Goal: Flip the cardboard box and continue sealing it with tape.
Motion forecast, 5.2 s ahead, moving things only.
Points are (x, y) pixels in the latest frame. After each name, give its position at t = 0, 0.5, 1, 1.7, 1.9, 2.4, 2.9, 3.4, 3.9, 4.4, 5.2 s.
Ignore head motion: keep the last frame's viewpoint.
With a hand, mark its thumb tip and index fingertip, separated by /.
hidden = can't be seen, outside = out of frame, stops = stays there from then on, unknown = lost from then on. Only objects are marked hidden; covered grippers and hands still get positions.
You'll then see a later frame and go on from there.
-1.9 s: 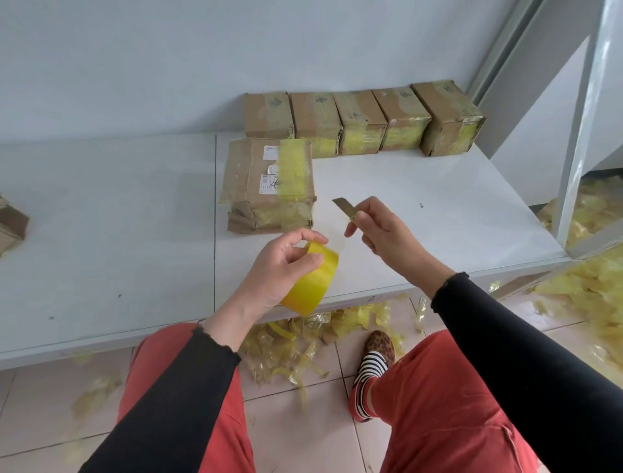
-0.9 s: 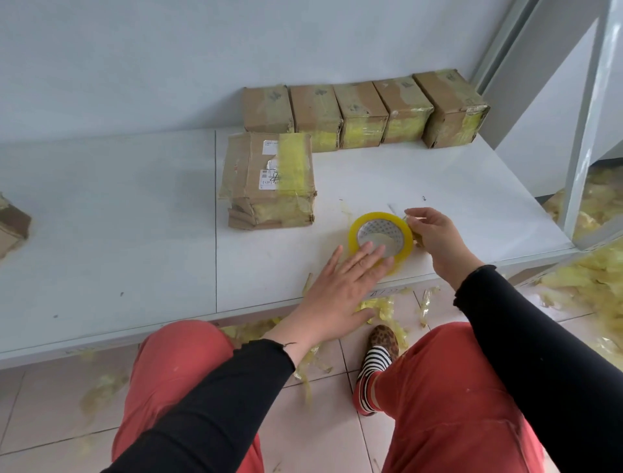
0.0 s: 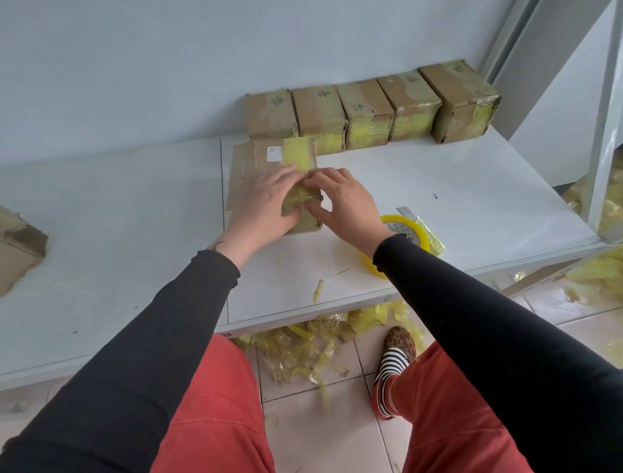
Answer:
cardboard box with white labels: (275, 183) (274, 209) (297, 245) (291, 236) (292, 227) (281, 188) (286, 196) (289, 200) (293, 201) stops
left hand: (300, 206)/(300, 171) (319, 216)/(303, 178) (293, 210)/(290, 177) (252, 202)/(279, 212) (235, 174)/(265, 187) (251, 177)/(278, 174) (288, 200)/(261, 169) (286, 196)/(283, 174) (287, 206)/(281, 173) (287, 208)/(279, 170) (282, 197)/(254, 170)
right hand: (310, 206)/(309, 187) (333, 201)/(318, 187) (291, 208)/(297, 177) (314, 199)/(318, 200) (327, 188)/(317, 197) (317, 198)/(311, 218) (297, 205)/(316, 168) (307, 195)/(303, 176) (316, 198)/(315, 171) (316, 199)/(316, 171) (309, 200)/(318, 172)

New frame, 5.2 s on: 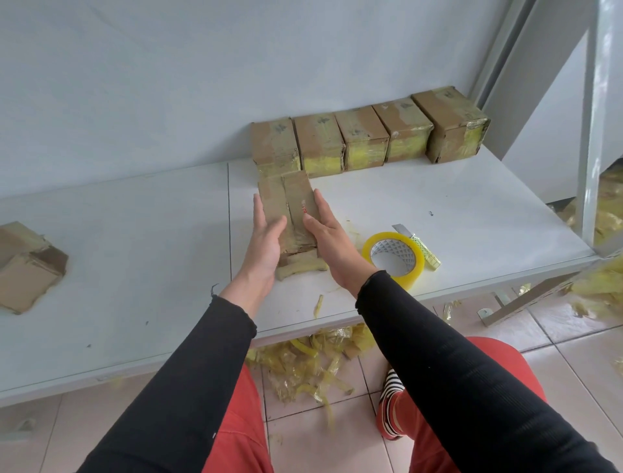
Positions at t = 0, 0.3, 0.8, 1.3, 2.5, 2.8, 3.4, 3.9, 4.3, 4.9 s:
yellow tape roll: (393, 258) (393, 258) (393, 258) (386, 268) (330, 264) (324, 260) (318, 271) (329, 294) (322, 261) (319, 269)
small utility knife: (419, 247) (419, 247) (419, 247) (406, 235) (366, 275) (413, 274) (380, 315) (383, 283) (371, 255) (346, 252)
left hand: (284, 217)/(258, 193) (283, 225)/(250, 202) (368, 210)/(355, 182) (419, 262)/(388, 232) (318, 218)/(325, 207) (314, 225)/(312, 209) (304, 205)/(307, 219) (263, 136)/(268, 145) (271, 147)/(276, 165) (271, 157)/(267, 173)
right hand: (308, 219)/(317, 193) (304, 224)/(309, 197) (420, 228)/(418, 215) (405, 234)/(408, 246) (351, 269)/(350, 268) (345, 301)/(368, 280) (322, 335)/(327, 306) (346, 276)/(319, 293) (339, 258)/(316, 258) (329, 257)/(314, 263)

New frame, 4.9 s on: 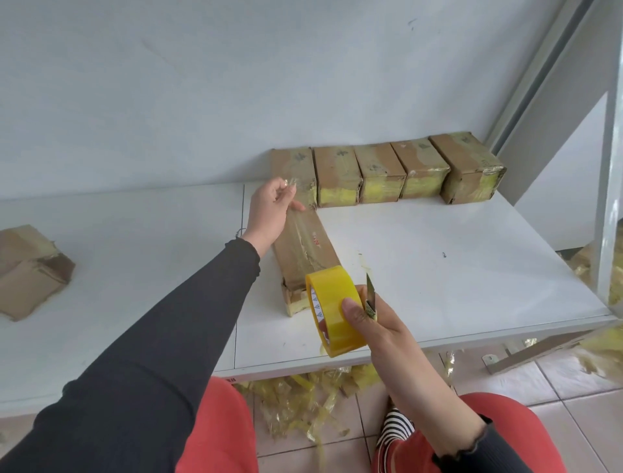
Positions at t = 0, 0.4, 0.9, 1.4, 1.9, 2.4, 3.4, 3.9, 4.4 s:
yellow tape roll: (337, 310) (338, 314) (336, 317) (333, 319) (334, 331) (311, 224) (342, 299) (328, 261) (288, 220)
small utility knife: (371, 300) (373, 302) (371, 317) (365, 329) (357, 328) (357, 207) (369, 281) (379, 255) (327, 231)
cardboard box with white labels: (305, 256) (305, 256) (305, 259) (305, 263) (304, 262) (287, 259) (290, 254) (287, 258) (294, 274)
left hand: (291, 186)/(285, 201) (289, 192)/(288, 208) (287, 213)/(293, 211) (275, 214)/(284, 223) (277, 209)/(288, 224) (249, 220)/(250, 220) (302, 263)/(298, 206) (288, 237)/(287, 200) (264, 242)/(283, 229)
right hand: (347, 298)/(331, 302) (350, 303)/(336, 306) (344, 306)/(331, 313) (344, 316)/(330, 317) (336, 309)/(333, 323) (335, 206)/(320, 203) (351, 283)/(350, 300) (354, 238)/(336, 252) (305, 219)/(288, 223)

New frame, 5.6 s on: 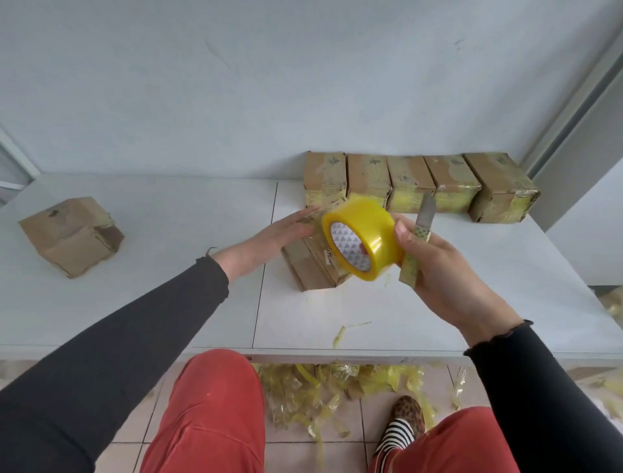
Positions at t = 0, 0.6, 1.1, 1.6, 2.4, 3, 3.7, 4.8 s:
yellow tape roll: (360, 238) (339, 233) (345, 312) (320, 304) (318, 319) (322, 315) (331, 337) (415, 284)
small utility knife: (419, 238) (376, 212) (365, 296) (337, 307) (362, 305) (342, 280) (358, 241) (457, 285)
cardboard box with white labels: (313, 254) (320, 254) (331, 248) (337, 247) (337, 240) stops
left hand: (316, 232)/(325, 221) (299, 215)/(323, 210) (332, 200)/(328, 206) (374, 225)/(359, 191) (321, 282)/(321, 275) (327, 283)/(331, 282) (342, 304)/(348, 305) (428, 306)/(437, 290)
right hand: (395, 224)/(367, 222) (356, 213)/(344, 235) (350, 291)/(346, 305) (323, 297)/(324, 310) (350, 294)/(366, 298) (355, 274)/(357, 283) (372, 248)/(361, 219) (456, 288)/(457, 288)

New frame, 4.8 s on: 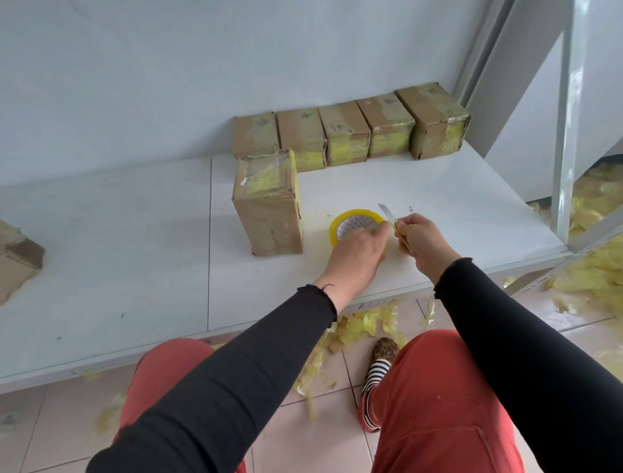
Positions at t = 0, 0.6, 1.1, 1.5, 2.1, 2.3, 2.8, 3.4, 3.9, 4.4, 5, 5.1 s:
yellow tape roll: (357, 232) (372, 238) stops
small utility knife: (394, 224) (408, 239) stops
cardboard box with white labels: (269, 203) (269, 203) (266, 207) (268, 205) (267, 236) (266, 236) (270, 234) (259, 245) (256, 231) (259, 173) (466, 159) (465, 160)
left hand: (374, 251)/(380, 233) (236, 190)/(240, 168) (264, 219)/(261, 181) (258, 187)/(249, 165) (258, 220)/(264, 198) (222, 188)/(217, 170) (234, 216)/(254, 217) (215, 236)/(217, 222) (218, 220)/(221, 206) (225, 160)/(214, 140) (446, 173)/(437, 166) (450, 178)/(444, 167)
right hand: (401, 228)/(400, 227) (294, 184)/(292, 170) (280, 216)/(277, 190) (275, 186)/(271, 142) (263, 233)/(262, 205) (302, 214)/(321, 183) (296, 217)/(321, 205) (288, 255)/(285, 236) (267, 253)/(288, 211) (293, 166)/(312, 154) (510, 149)/(486, 160) (510, 152)/(491, 168)

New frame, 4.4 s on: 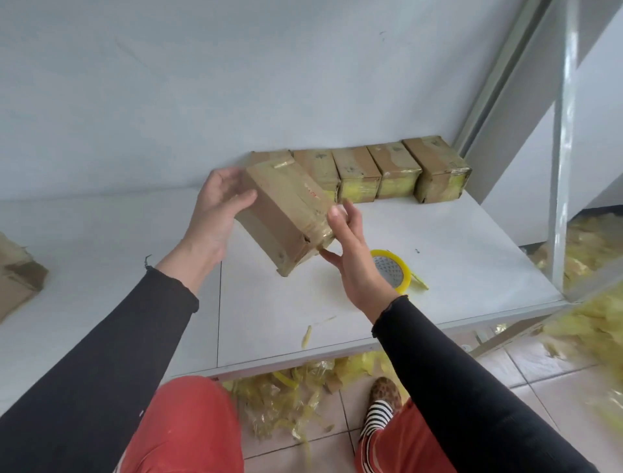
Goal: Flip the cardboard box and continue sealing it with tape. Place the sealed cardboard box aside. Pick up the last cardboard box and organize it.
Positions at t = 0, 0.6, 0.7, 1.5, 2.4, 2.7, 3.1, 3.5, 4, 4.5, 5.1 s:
cardboard box with white labels: (287, 212) (472, 208) (470, 209) (475, 207) hidden hidden (461, 211) stops
small cardboard box with black print: (18, 275) (18, 275) (18, 275) (18, 275) (18, 275) outside (170, 245) (279, 237) (288, 214) stops
left hand: (256, 197)/(248, 177) (455, 221)/(445, 213) (458, 225)/(450, 214) (411, 220)/(406, 202) outside outside (135, 262)/(126, 250) (265, 248)/(255, 240) (283, 234)/(264, 212) (289, 230)/(266, 203) (298, 231)/(279, 207)
right hand: (326, 209)/(338, 197) (516, 205)/(493, 212) (514, 207)/(496, 219) (449, 209)/(445, 204) (60, 280)/(59, 255) (2, 295)/(18, 252) (179, 246)/(184, 244) (298, 241)/(300, 232) (319, 215)/(314, 217) (318, 218)/(308, 201) (313, 210)/(304, 197)

